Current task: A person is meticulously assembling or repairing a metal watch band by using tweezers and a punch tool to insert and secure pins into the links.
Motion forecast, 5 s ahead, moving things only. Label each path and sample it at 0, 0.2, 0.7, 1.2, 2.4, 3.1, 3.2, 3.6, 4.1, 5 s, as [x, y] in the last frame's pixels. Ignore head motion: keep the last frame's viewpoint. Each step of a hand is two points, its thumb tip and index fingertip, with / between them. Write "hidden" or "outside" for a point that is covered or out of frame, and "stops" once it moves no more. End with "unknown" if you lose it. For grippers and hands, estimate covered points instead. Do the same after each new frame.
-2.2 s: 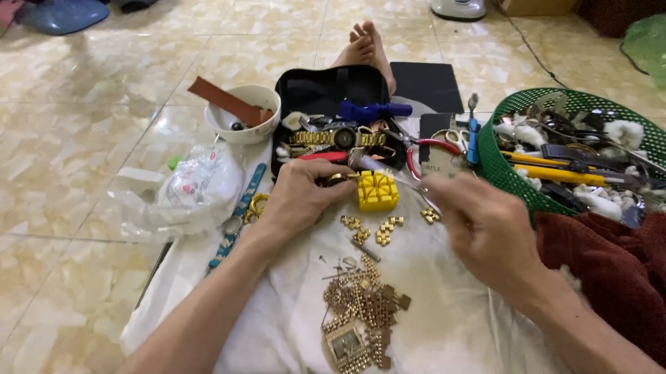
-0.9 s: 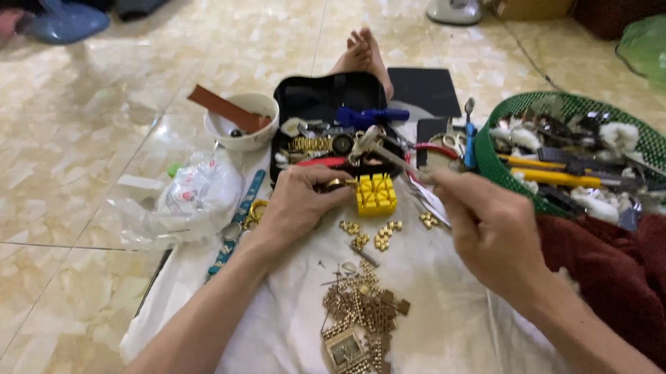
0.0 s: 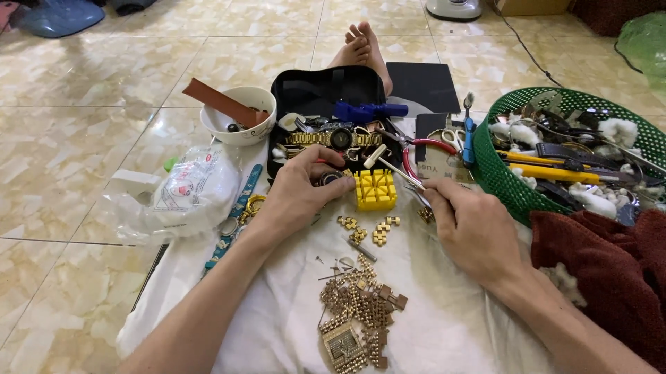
small watchmaker's hammer: [404, 175] [404, 177] [403, 177] [406, 168] [381, 168] [378, 175] [377, 172] [377, 171] [379, 165] [405, 180]
right hand: [431, 194]/[421, 191] [431, 195]/[419, 193] [430, 195]/[419, 193] [432, 195]/[424, 191] [349, 220]/[389, 188] [375, 212]/[376, 169] [372, 206]/[378, 163] [372, 209]/[379, 168] [391, 190]/[386, 168] [448, 204]/[434, 197]

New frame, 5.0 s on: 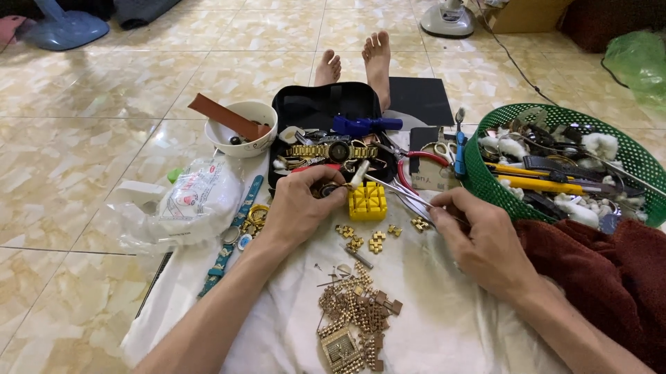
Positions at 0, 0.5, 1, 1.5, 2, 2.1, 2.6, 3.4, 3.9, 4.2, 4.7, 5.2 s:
right hand: [439, 214]/[427, 208] [439, 206]/[426, 205] [429, 203]/[418, 200] [427, 205]/[419, 205] [428, 201]/[416, 202] [432, 200]/[419, 201] [427, 207]/[417, 207] [430, 210]/[415, 206] [433, 207]/[422, 202] [428, 212]/[413, 203] [432, 211]/[418, 204] [426, 215]/[412, 205]

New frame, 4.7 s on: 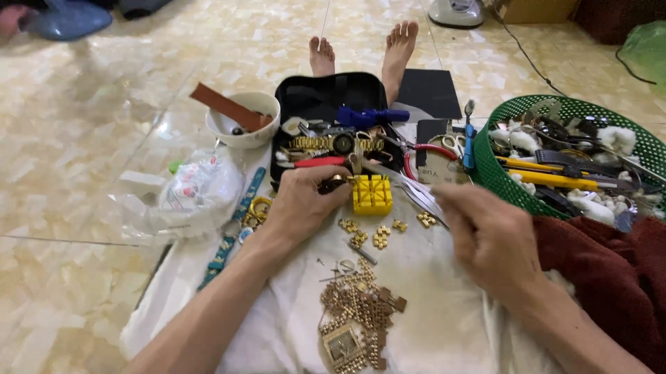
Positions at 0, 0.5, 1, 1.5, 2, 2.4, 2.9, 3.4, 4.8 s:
small watchmaker's hammer: [402, 179] [400, 180] [401, 177] [401, 184] [402, 165] [402, 169] [400, 191] [404, 167] [402, 171]
right hand: [440, 205]/[425, 198] [434, 209]/[419, 198] [439, 204]/[424, 198] [433, 210]/[416, 200] [451, 197]/[437, 180] [448, 203]/[436, 187] [442, 219]/[422, 206] [450, 204]/[440, 183] [445, 208]/[431, 195]

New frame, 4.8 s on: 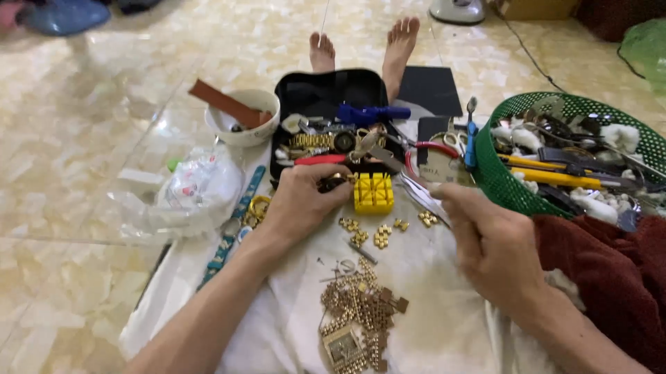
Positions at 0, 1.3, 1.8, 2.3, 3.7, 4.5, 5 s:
small watchmaker's hammer: [404, 170] [424, 181] [425, 180] [427, 180] [426, 181] [417, 186] [412, 187]
left hand: [353, 189]/[352, 175] [350, 183]/[355, 167] [350, 179]/[351, 166] [349, 175]/[346, 166] [351, 179]/[355, 169] [343, 171]/[354, 168] [347, 174]/[351, 167]
right hand: [448, 208]/[433, 195] [443, 203]/[440, 196] [445, 203]/[442, 197] [446, 201]/[441, 196] [445, 202]/[441, 199] [443, 199]/[438, 191] [396, 210]/[396, 181]

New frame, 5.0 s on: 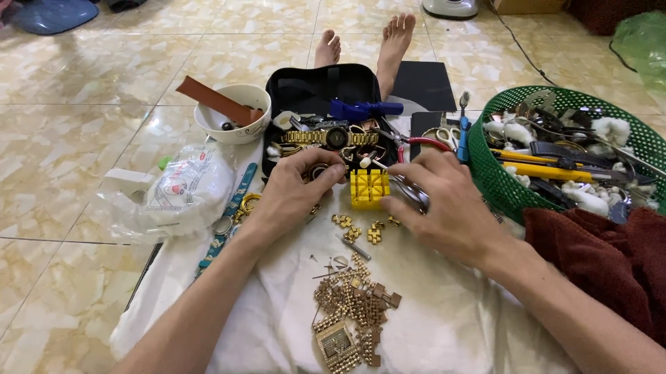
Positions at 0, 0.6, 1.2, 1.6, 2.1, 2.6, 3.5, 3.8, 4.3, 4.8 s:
small watchmaker's hammer: [402, 180] [366, 162] stops
yellow band holder block: [369, 189] [356, 190] stops
short gold band link piece: [353, 233] [353, 233] [353, 221] [353, 213] [374, 182] [357, 177] hidden hidden hidden hidden
left hand: [338, 168]/[343, 162] [344, 172]/[345, 167] [346, 177]/[349, 172] [348, 183]/[351, 175] [350, 182]/[353, 175] [347, 180]/[350, 173] [342, 172]/[346, 166] [342, 172]/[347, 169] [344, 173]/[349, 167] [339, 168]/[348, 163]
right hand: [388, 204]/[388, 175] [355, 228]/[351, 222] [341, 229]/[350, 223] [356, 219]/[351, 214] [382, 190]/[377, 176] [365, 182]/[360, 170] [361, 230]/[355, 220] [362, 235]/[355, 216] [347, 223]/[341, 217] [367, 198]/[361, 190]

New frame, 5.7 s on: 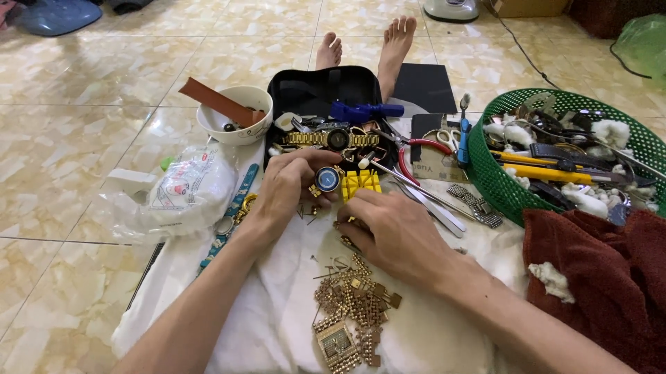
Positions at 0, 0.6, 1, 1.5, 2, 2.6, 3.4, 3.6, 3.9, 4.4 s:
gold watch with round blue face: [327, 180] [329, 181] [325, 176] [327, 177] [326, 177] [326, 180] [321, 183] [317, 179] [315, 177] [313, 174]
small gold band link: [337, 222] [362, 189] [370, 176] [357, 175] [356, 175] [356, 175] hidden hidden hidden hidden
left hand: [310, 176]/[342, 160] [332, 174]/[344, 158] [346, 183]/[347, 165] [349, 182]/[349, 159] [347, 180]/[349, 159] [352, 186]/[350, 163] [351, 183]/[349, 176] [349, 179]/[345, 175] [348, 177]/[346, 172] [343, 175]/[341, 168]
right hand: [343, 225]/[341, 219] [362, 200]/[362, 188] [378, 179]/[368, 170] [362, 180]/[357, 169] [365, 176]/[361, 165] [360, 180]/[362, 169] [365, 176]/[355, 168] [333, 213]/[326, 211] [310, 220]/[313, 224] [323, 220]/[315, 216]

